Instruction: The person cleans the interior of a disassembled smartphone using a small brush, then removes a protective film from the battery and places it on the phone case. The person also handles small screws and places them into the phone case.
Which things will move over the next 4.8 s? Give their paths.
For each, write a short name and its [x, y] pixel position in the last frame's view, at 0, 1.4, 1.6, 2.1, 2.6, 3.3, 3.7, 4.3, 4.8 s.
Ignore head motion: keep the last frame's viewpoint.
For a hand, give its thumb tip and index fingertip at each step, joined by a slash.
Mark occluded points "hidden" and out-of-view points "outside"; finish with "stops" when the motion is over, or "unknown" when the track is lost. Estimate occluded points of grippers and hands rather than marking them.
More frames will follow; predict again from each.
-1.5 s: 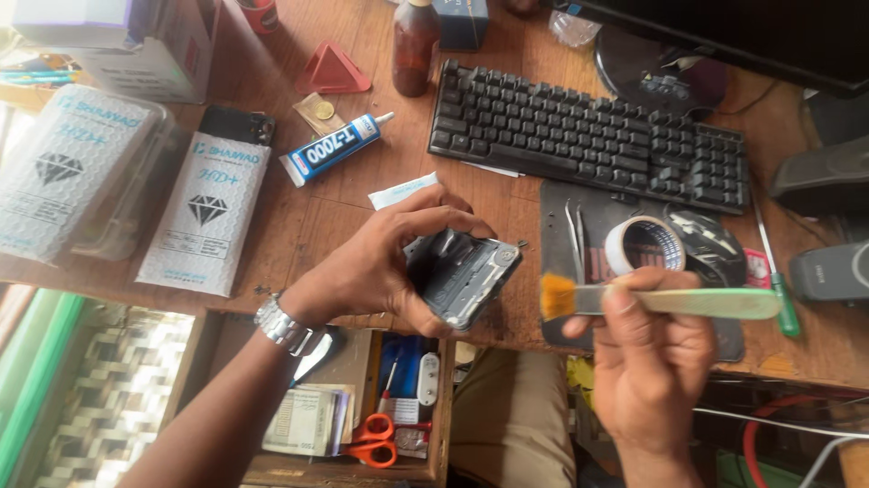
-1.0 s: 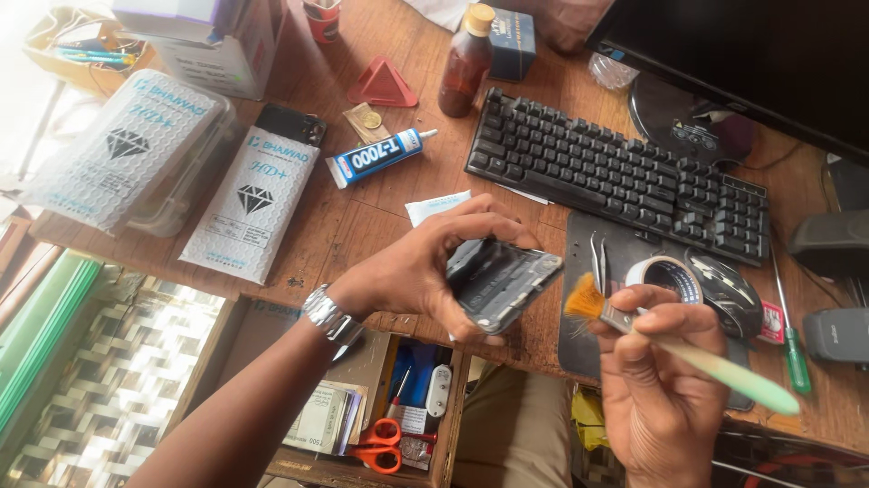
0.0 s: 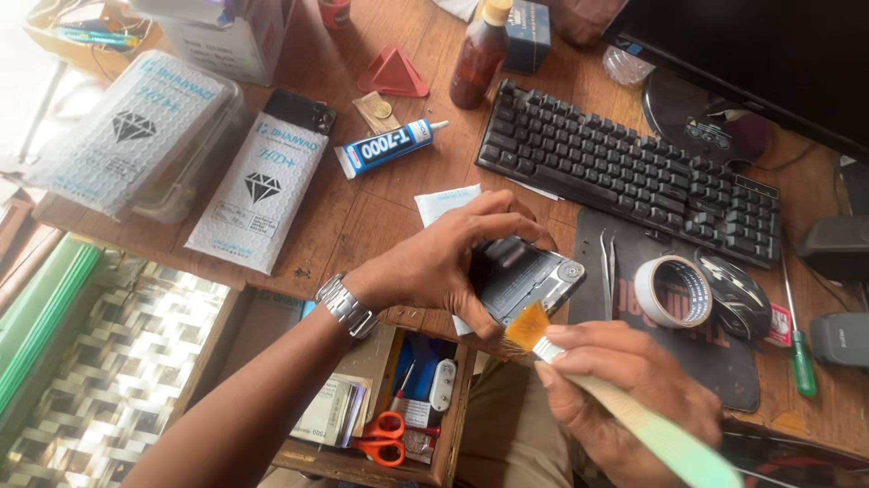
black disassembled smartphone: [517, 279] [477, 270] [474, 265] [475, 268] [484, 259] [481, 263] [481, 263] [486, 271] [504, 259]
small brush with pale green handle: [622, 404] [649, 303] [612, 295] [649, 291] [564, 324] [560, 346] [552, 329] [605, 309] [622, 312]
left hand: [493, 355]/[546, 243] [460, 322]/[523, 256] [457, 319]/[520, 256] [455, 321]/[515, 256] [471, 307]/[524, 237] [467, 311]/[523, 241] [466, 314]/[525, 244] [465, 314]/[533, 254] [477, 298]/[529, 199]
right hand: [549, 357]/[577, 343] [585, 287]/[595, 277] [568, 295]/[574, 284] [591, 282]/[597, 272] [552, 315]/[549, 269] [548, 322]/[542, 285] [538, 312]/[536, 275] [574, 297]/[552, 294] [570, 297]/[560, 288]

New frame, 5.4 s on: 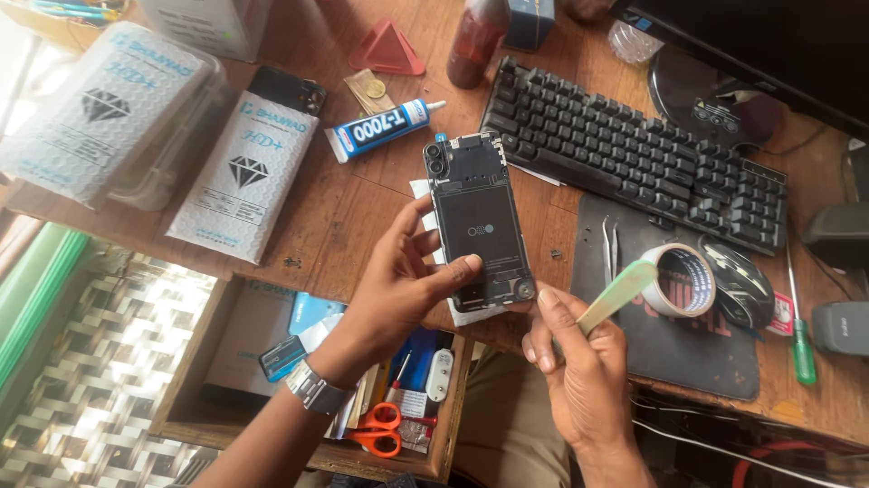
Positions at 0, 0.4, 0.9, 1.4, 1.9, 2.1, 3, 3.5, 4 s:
small brush with pale green handle: [595, 314] [587, 315] [586, 313] [585, 312] [582, 310] [581, 311] [671, 310] [624, 309] [636, 308]
left hand: [475, 262]/[459, 195] [475, 268]/[457, 196] [476, 272]/[457, 196] [475, 272]/[455, 198] [475, 274]/[458, 200] [475, 275]/[459, 201] [464, 270]/[450, 203] [464, 270]/[443, 198] [461, 267]/[442, 198]
right hand: [550, 302]/[521, 287] [536, 304]/[528, 289] [530, 304]/[528, 296] [531, 307]/[528, 295] [530, 310]/[529, 299] [528, 308]/[529, 302] [686, 292]/[621, 275] [571, 298]/[571, 282] [595, 305]/[591, 283]

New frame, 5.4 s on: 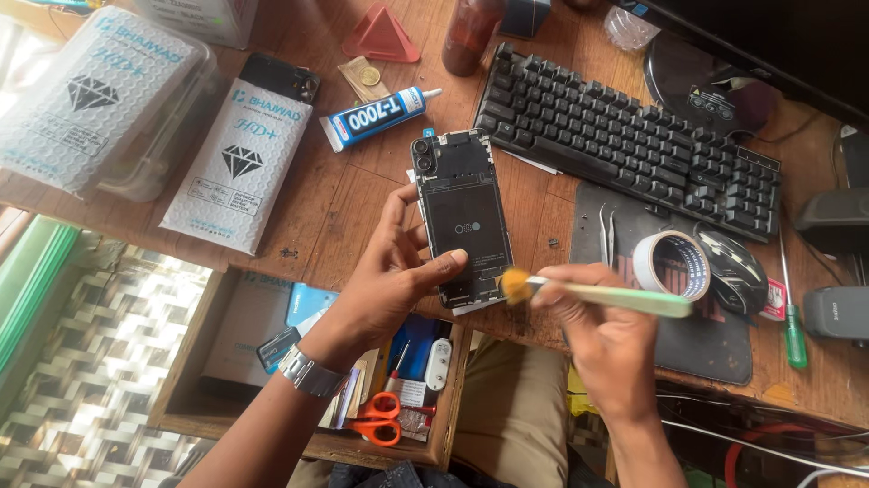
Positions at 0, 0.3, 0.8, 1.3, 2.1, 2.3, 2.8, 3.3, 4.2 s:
black disassembled smartphone: [463, 220] [463, 221] [479, 230] [499, 252] [492, 267] [496, 264] [492, 269] [494, 272] [500, 266]
small brush with pale green handle: [595, 294] [598, 295] [650, 287] [631, 251] [546, 206] [583, 171] [557, 182] [557, 206] [631, 164]
left hand: [463, 257]/[441, 187] [464, 257]/[441, 190] [471, 266]/[452, 193] [488, 282]/[470, 208] [485, 286]/[482, 215] [483, 287]/[481, 218] [481, 286]/[481, 218] [480, 288]/[478, 219] [481, 295]/[483, 222]
right hand: [553, 295]/[547, 282] [556, 294]/[555, 277] [601, 277]/[598, 259] [573, 253]/[567, 248] [503, 219]/[505, 207] [526, 174]/[527, 165] [526, 190]/[517, 179] [515, 216]/[501, 200] [569, 167]/[571, 150]

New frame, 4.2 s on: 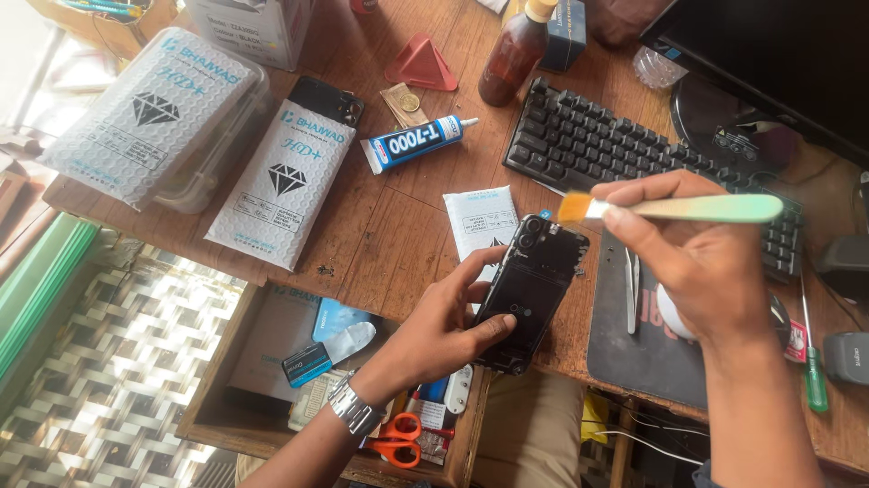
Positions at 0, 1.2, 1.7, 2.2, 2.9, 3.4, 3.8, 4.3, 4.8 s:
black disassembled smartphone: [527, 296] [517, 289] [513, 292] [511, 289] [509, 290] [510, 294] [510, 292] [510, 290] [509, 265]
small brush with pale green handle: [668, 209] [649, 248] [564, 275] [555, 275] [561, 262] [559, 253] [547, 249] [550, 247] [657, 205]
left hand: [508, 323]/[510, 251] [503, 313]/[502, 245] [502, 314]/[503, 244] [499, 312]/[496, 244] [501, 316]/[497, 246] [502, 317]/[500, 250] [502, 315]/[501, 248] [501, 311]/[500, 246] [490, 300]/[488, 246]
right hand: [606, 208]/[608, 192] [602, 240]/[597, 221] [537, 270]/[529, 247] [530, 267]/[524, 242] [536, 261]/[527, 242] [531, 256]/[529, 241] [528, 267]/[523, 251] [525, 253]/[507, 245] [596, 208]/[596, 190]

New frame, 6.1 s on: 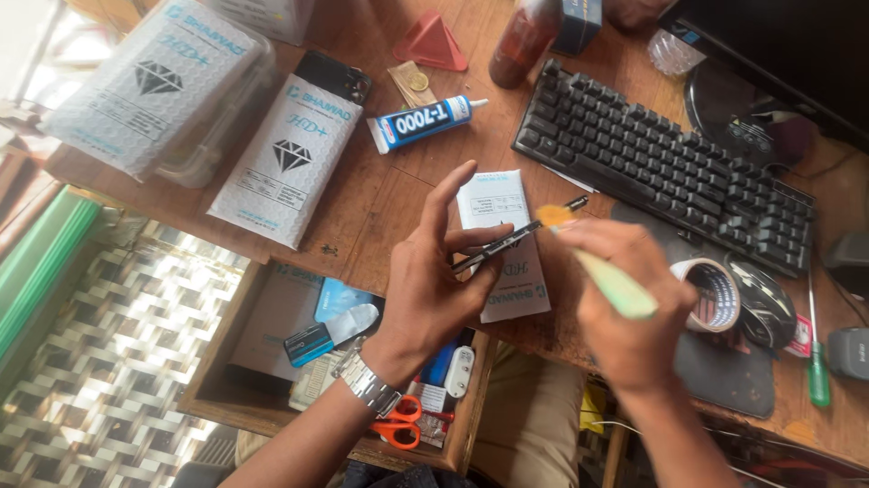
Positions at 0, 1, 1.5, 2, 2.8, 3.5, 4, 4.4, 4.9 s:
black disassembled smartphone: [519, 236] [528, 236] [525, 239] [516, 227] [584, 236] [569, 237] [570, 247] stops
small brush with pale green handle: [595, 266] [558, 314] [724, 211] [704, 213] [823, 328] [743, 340] [719, 328] [703, 325] [793, 256]
left hand: [502, 261]/[470, 159] [512, 278]/[472, 161] [505, 266]/[479, 165] [506, 255]/[498, 189] [550, 262]/[570, 212] [528, 258]/[559, 213] [527, 252]/[554, 223] [521, 256]/[553, 227] [519, 251]/[552, 222]
right hand: [591, 252]/[574, 234] [542, 282]/[529, 269] [657, 194]/[664, 188] [658, 211]/[664, 200] [754, 301]/[792, 289] [677, 270]/[697, 267] [632, 268]/[646, 267] [641, 258]/[646, 261] [713, 246]/[718, 249]

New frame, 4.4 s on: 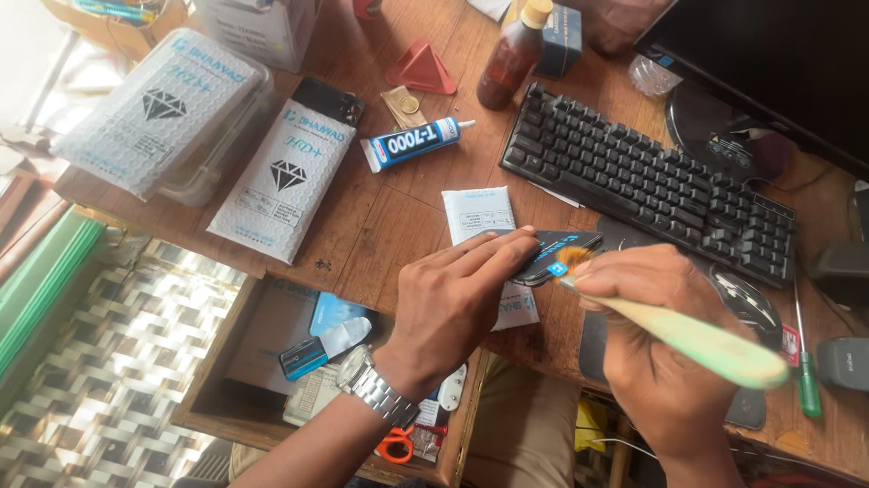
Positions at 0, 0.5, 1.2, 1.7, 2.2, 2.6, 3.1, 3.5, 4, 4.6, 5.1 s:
black disassembled smartphone: [547, 256] [544, 251] [523, 253] [526, 264] [537, 255] [527, 252] [507, 264] [495, 289] [489, 282] [483, 277] [483, 274]
small brush with pale green handle: [663, 323] [736, 255] [741, 254] [748, 300] [696, 334] [701, 349] [727, 278] [638, 205] [605, 168] [601, 209] [620, 256]
left hand: [497, 265]/[526, 236] [495, 261]/[523, 231] [496, 270]/[557, 245] [523, 304]/[560, 280] [509, 285]/[554, 255] [517, 289]/[554, 258] [508, 282]/[502, 189] [499, 280]/[491, 235] [496, 268]/[486, 223] [493, 253]/[481, 222] [490, 248]/[477, 222]
right hand: [604, 262]/[608, 264] [668, 248]/[671, 251] [683, 258]/[686, 257] [666, 283]/[693, 277] [618, 293]/[640, 279] [613, 293]/[642, 290] [665, 268]/[681, 255] [593, 222]/[594, 209] [576, 192]/[571, 181] [569, 215]/[571, 202] [579, 259]/[581, 245]

